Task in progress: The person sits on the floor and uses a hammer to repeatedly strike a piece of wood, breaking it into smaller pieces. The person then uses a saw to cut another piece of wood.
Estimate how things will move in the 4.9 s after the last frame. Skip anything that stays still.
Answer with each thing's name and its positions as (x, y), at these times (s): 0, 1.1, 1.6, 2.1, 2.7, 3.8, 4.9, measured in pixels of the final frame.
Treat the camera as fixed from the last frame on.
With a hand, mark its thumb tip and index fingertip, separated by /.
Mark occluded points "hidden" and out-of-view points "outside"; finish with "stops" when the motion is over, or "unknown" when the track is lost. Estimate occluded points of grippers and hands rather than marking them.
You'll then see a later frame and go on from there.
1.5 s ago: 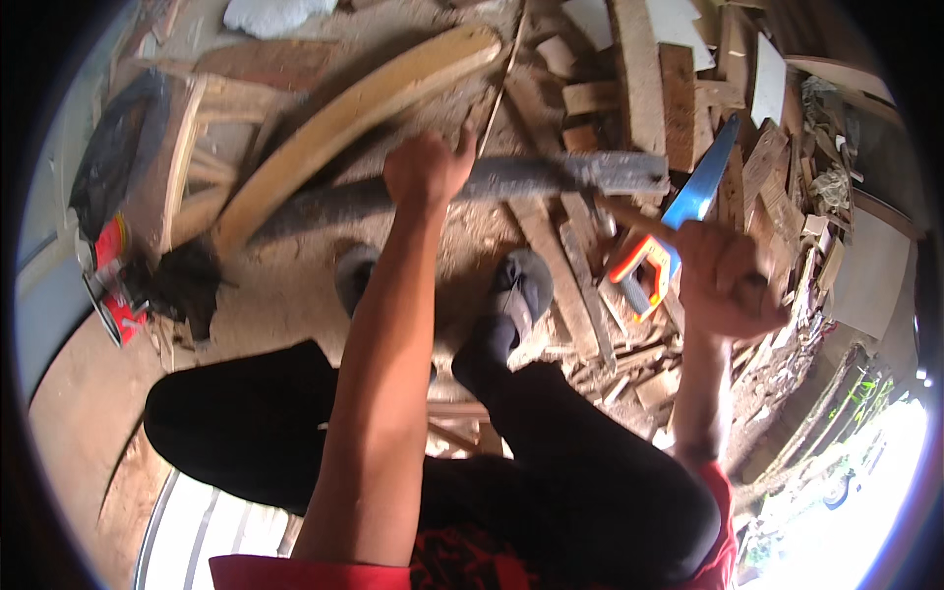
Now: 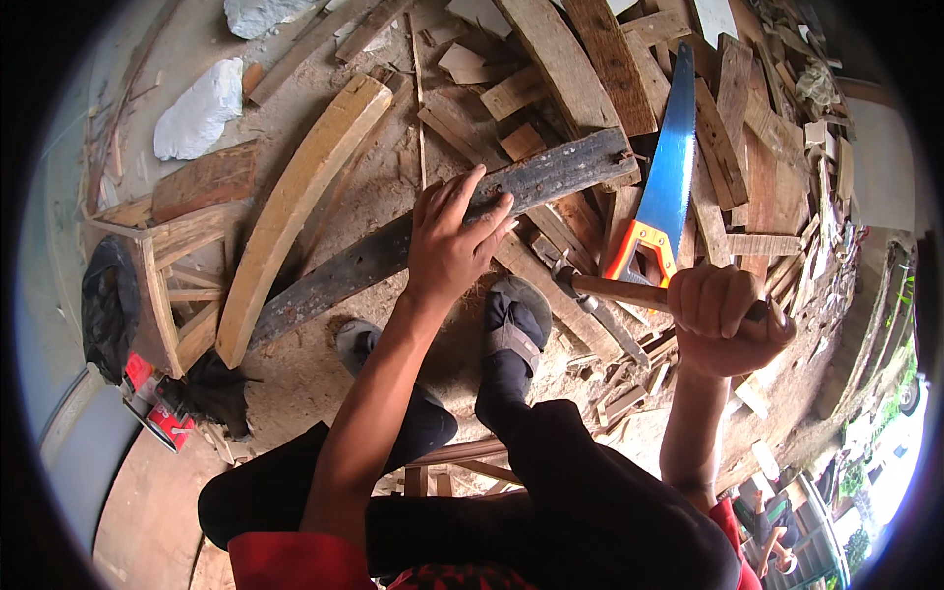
dark weathered wooden plank: (435, 224) (471, 252) (479, 261) (484, 268) (488, 268) (407, 245) (428, 219)
wooden-handled hammer: (634, 294) (644, 288) (642, 290) (643, 291) (615, 290) (565, 277) (611, 307)
left hand: (504, 222)/(508, 190) (504, 258)/(493, 216) (505, 281)/(504, 244) (506, 292)/(516, 264) (500, 303)/(496, 261) (441, 264)/(404, 216) (438, 244)/(397, 203)
right hand: (788, 313)/(729, 333) (757, 307)/(705, 321) (750, 308)/(699, 321) (752, 307)/(701, 322) (704, 284)/(653, 310) (553, 205)/(553, 172) (625, 271)/(639, 251)

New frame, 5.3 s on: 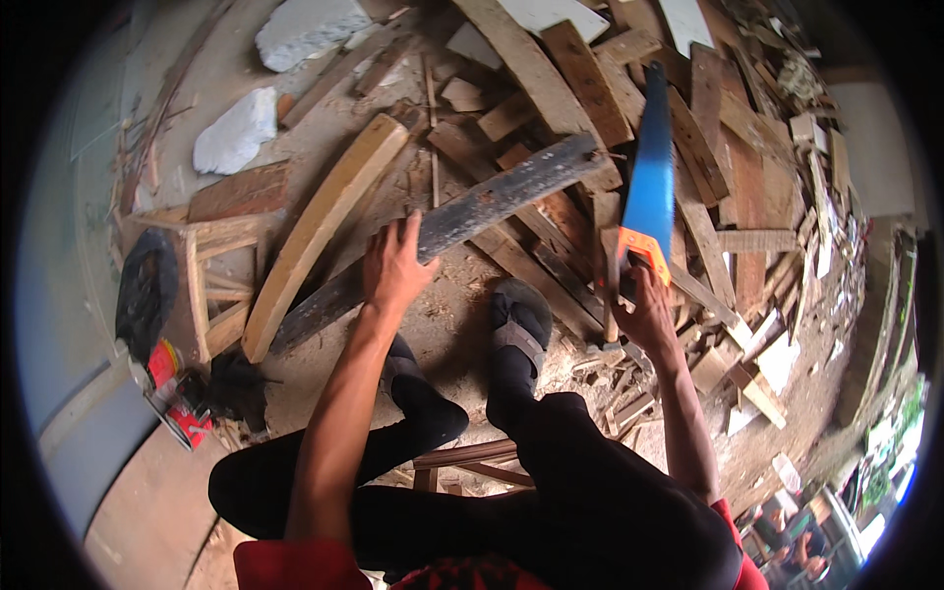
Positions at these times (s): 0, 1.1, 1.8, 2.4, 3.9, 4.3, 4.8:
dark weathered wooden plank: (435, 232) (437, 258) (416, 203) (404, 197) (400, 197) stops
handsaw with orange handle: (647, 206) (696, 221) (629, 219) (534, 229) (529, 270) stops
left hand: (436, 256)/(416, 210) (445, 274)/(473, 231) (438, 228)/(422, 169) (459, 194)/(436, 142) (481, 159)/(447, 148) stops
right hand: (616, 296)/(632, 270) (704, 317)/(689, 340) (656, 337)/(641, 351) (561, 321)/(561, 334) (546, 349)/(553, 364) (546, 345)/(552, 356) (551, 350)/(548, 346)

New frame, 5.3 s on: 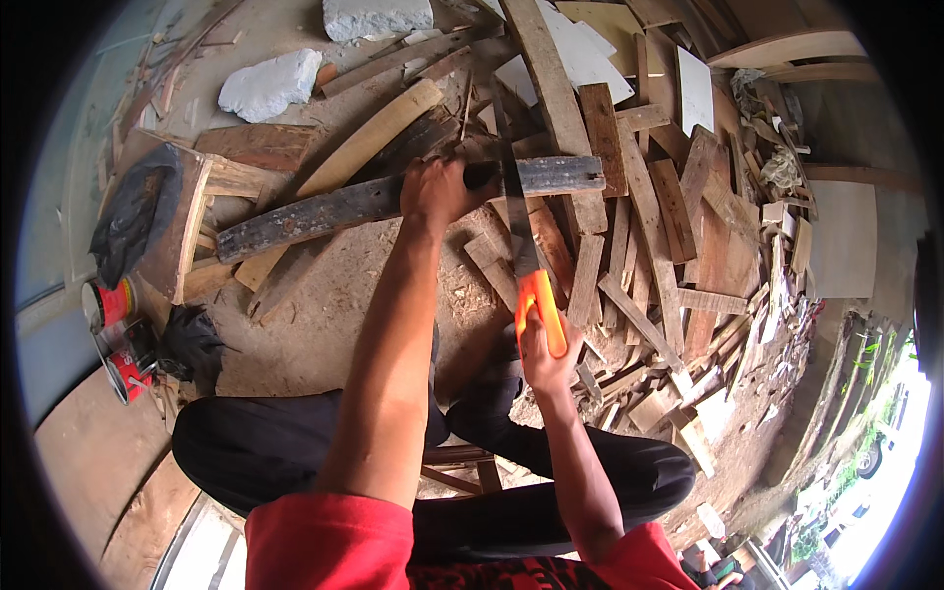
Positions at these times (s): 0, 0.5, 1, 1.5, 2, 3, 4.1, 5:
handsaw with orange handle: (524, 248) (517, 241) (513, 241) (512, 235) (506, 229) (517, 172) (520, 161) (539, 317)
left hand: (496, 182)/(465, 167) (484, 165)/(460, 170) (478, 168)/(458, 171) (481, 169)/(461, 169) (475, 173)/(454, 172) (484, 167)/(464, 173) (479, 152)/(459, 172) (473, 163)/(449, 180)
right hand: (531, 322)/(525, 332) (527, 313)/(520, 314) (519, 307)/(516, 306) (519, 305)/(514, 308) (510, 305)/(509, 304) (514, 239)/(513, 236) (511, 219)/(513, 220) (535, 391)/(533, 378)

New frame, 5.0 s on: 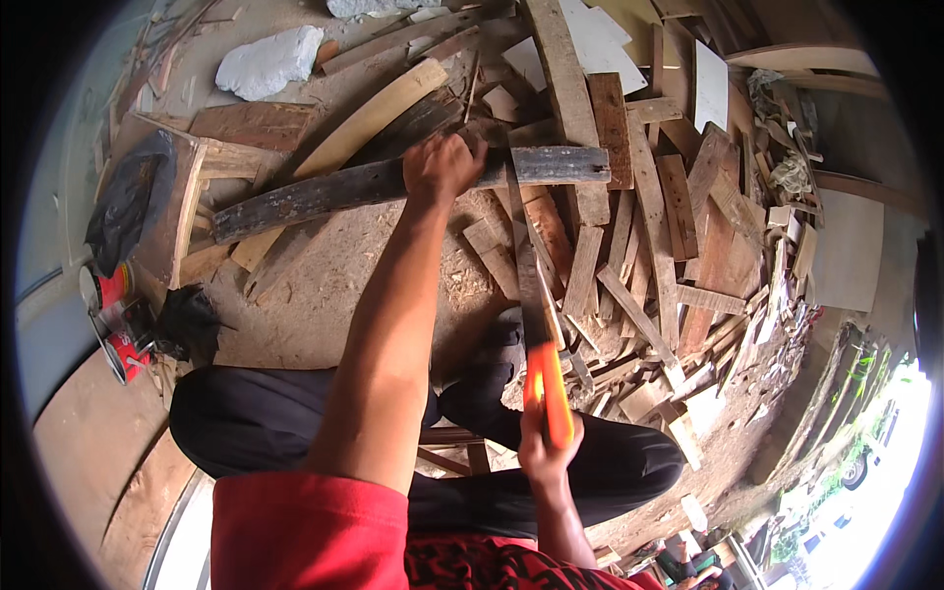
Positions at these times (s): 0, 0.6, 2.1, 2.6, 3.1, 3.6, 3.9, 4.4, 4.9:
dark weathered wooden plank: (409, 177) (406, 170) (407, 174) (409, 172) (409, 165) (409, 168) (405, 163) (457, 175) (459, 177)
handsaw with orange handle: (534, 302) (518, 200) (540, 280) (530, 302) (518, 304) (510, 173) (513, 184) (572, 227) (557, 237)
left hand: (474, 141)/(450, 157) (479, 129)/(450, 145) (482, 133)/(458, 151) (476, 134)/(446, 150) (474, 128)/(441, 146) (475, 132)/(453, 151) (460, 141)/(450, 152) (545, 168)/(526, 179) (517, 207)/(515, 161)
right hand: (525, 377)/(525, 363) (512, 286)/(516, 285) (544, 371)/(552, 331) (521, 379)/(521, 376) (507, 382)/(508, 372) (483, 220)/(488, 246) (496, 242)/(495, 243) (549, 290)/(541, 295) (528, 295)/(527, 299)

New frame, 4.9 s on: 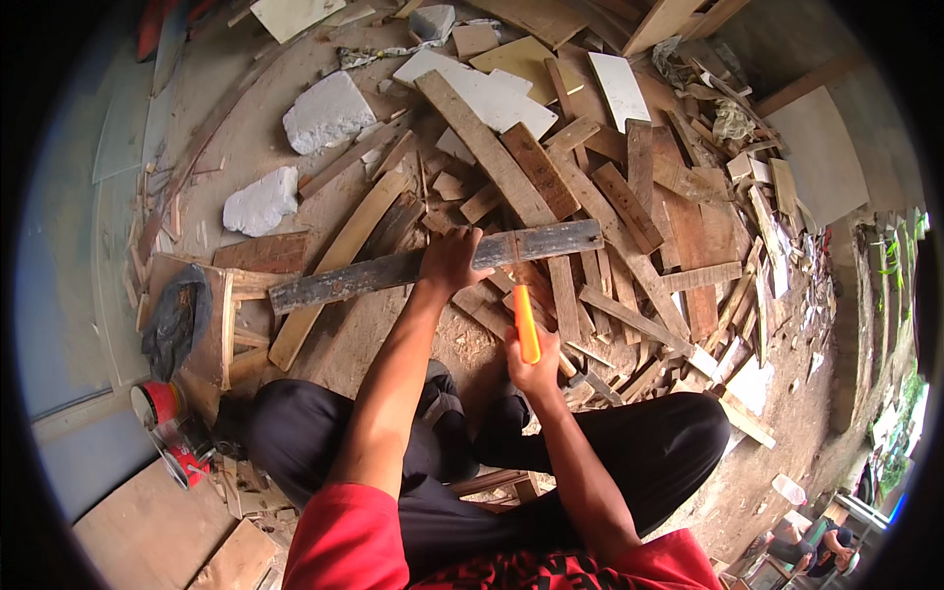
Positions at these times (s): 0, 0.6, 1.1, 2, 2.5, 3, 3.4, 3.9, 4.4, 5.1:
dark weathered wooden plank: (438, 261) (415, 223) (408, 230) (414, 236) (425, 248) (385, 266) (342, 297) (359, 263) (368, 251) (368, 245)
handsaw with orange handle: (519, 280) (501, 242) (493, 247) (503, 239) (521, 262) (520, 252) (514, 305) (515, 322) (520, 325) (506, 312)
left hand: (493, 271)/(478, 233) (464, 225)/(443, 183) (467, 228)/(452, 193) (449, 246)/(426, 202) (420, 266)/(423, 224) (411, 268)/(428, 229) (341, 306)/(345, 270) (376, 270)/(375, 232) (379, 261)/(385, 219) (423, 247)/(387, 210)
right hand: (512, 335)/(514, 340) (511, 311)/(515, 324) (510, 314)/(512, 329) (511, 311)/(507, 314) (510, 319)/(509, 313) (522, 329)/(523, 330) (508, 365)/(508, 364) (509, 383)/(518, 383) (515, 385)/(519, 391) (519, 374)/(513, 390)

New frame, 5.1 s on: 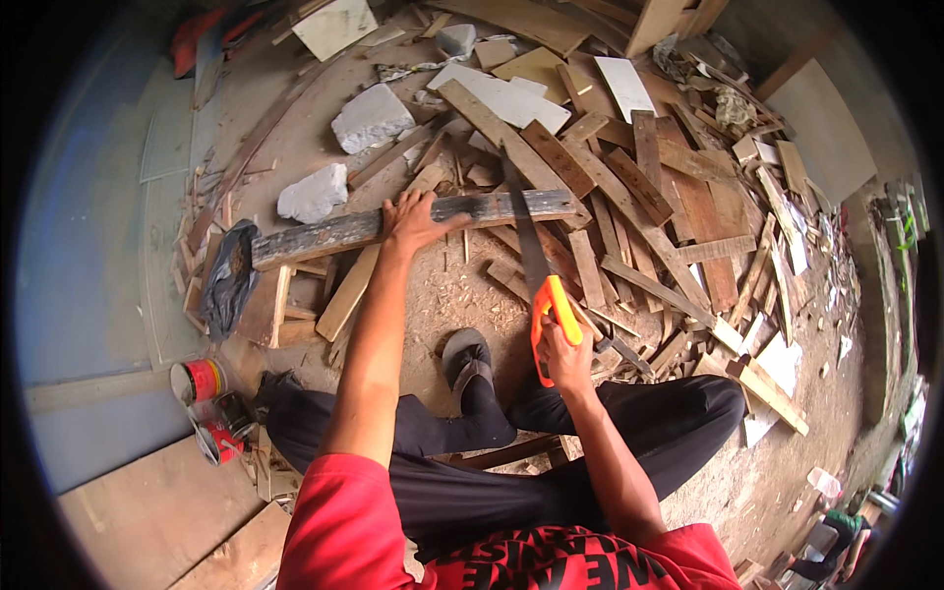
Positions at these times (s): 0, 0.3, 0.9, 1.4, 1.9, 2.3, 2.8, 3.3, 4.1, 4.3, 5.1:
dark weathered wooden plank: (416, 220) (416, 222) (415, 223) (418, 227) (420, 220) (405, 218) (405, 218) (405, 218) (418, 214) (420, 217) (397, 222)
handsaw with orange handle: (535, 263) (525, 280) (528, 289) (536, 290) (538, 307) (542, 297) (541, 293) (540, 290) (534, 301) stops
left hand: (464, 222)/(432, 194) (456, 191)/(433, 209) (456, 194)/(438, 214) (458, 199)/(440, 216) (461, 195)/(443, 215) (354, 241)/(334, 235) (265, 311)/(282, 313) (280, 313)/(298, 310) (375, 201)/(376, 211) (373, 204)/(374, 214) (435, 202)/(415, 192)
right hand: (548, 318)/(543, 335) (532, 338)/(532, 355) (542, 350)/(540, 364) (553, 337)/(547, 348) (552, 367)/(553, 385) (564, 352)/(559, 366) (567, 347)/(565, 354) (567, 343)/(564, 345) (551, 354)/(550, 365) (549, 354)/(549, 366) (555, 349)/(557, 365)

